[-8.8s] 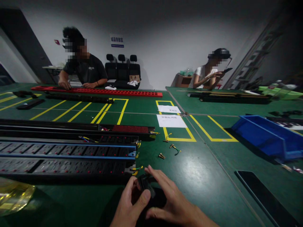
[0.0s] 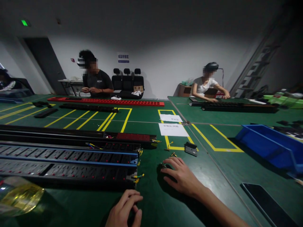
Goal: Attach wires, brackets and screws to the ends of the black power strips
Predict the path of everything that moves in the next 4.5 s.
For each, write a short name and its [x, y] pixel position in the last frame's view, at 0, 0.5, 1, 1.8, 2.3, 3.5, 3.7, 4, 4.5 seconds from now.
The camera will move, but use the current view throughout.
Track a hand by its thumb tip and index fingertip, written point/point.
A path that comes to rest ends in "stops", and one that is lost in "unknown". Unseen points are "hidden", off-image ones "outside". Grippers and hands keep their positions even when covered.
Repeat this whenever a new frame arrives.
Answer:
brass screw: [164, 165] [161, 173] [159, 199] [151, 189] [136, 176] stops
right hand: [166, 176]/[160, 172] [164, 174]/[165, 178] [160, 203]/[163, 200] [163, 191]/[164, 194] [163, 189]/[164, 193] [163, 189]/[164, 193] [162, 190]/[162, 193] [162, 193]/[162, 195] [161, 192]/[161, 195]

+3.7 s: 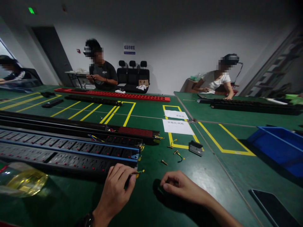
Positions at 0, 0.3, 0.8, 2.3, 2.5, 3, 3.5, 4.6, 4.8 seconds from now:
left hand: [132, 174]/[137, 173] [130, 173]/[135, 172] [131, 172]/[135, 171] [134, 175]/[139, 173] [134, 175]/[139, 172] [135, 177]/[141, 169] stops
right hand: [161, 188]/[162, 190] [161, 191]/[162, 192] [161, 190]/[161, 192] [151, 180]/[142, 174] stops

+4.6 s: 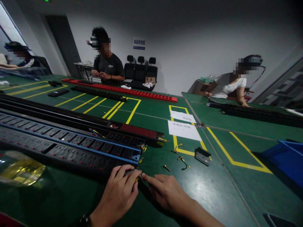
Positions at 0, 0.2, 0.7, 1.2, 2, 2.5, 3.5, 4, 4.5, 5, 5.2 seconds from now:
right hand: [152, 187]/[142, 177] [152, 187]/[142, 177] [153, 188]/[144, 177] [151, 186]/[142, 177] [153, 187]/[143, 176] [152, 187]/[143, 176] [153, 187]/[142, 177] [152, 188]/[142, 176] [195, 158]/[191, 157] [210, 161]/[200, 156] [212, 165]/[199, 157]

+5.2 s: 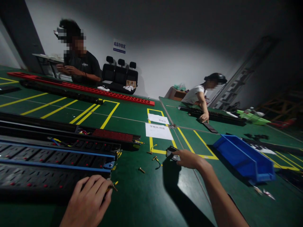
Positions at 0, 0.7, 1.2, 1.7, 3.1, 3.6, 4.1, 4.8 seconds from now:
black metal bracket: [171, 153] [172, 154] [173, 155] [172, 153] [145, 185] [121, 192] [116, 194] hidden
left hand: [108, 190]/[113, 186] [108, 190]/[113, 186] [108, 190]/[113, 185] [107, 189]/[114, 187] [108, 189]/[114, 188] [109, 195]/[114, 189] [111, 195]/[114, 189] [107, 191]/[114, 188]
right hand: [181, 162]/[171, 156] [177, 158]/[175, 157] [181, 156]/[178, 158] [180, 154]/[176, 154] [151, 184]/[146, 179] [130, 194]/[129, 195] [123, 201]/[127, 208] [124, 204]/[116, 189]

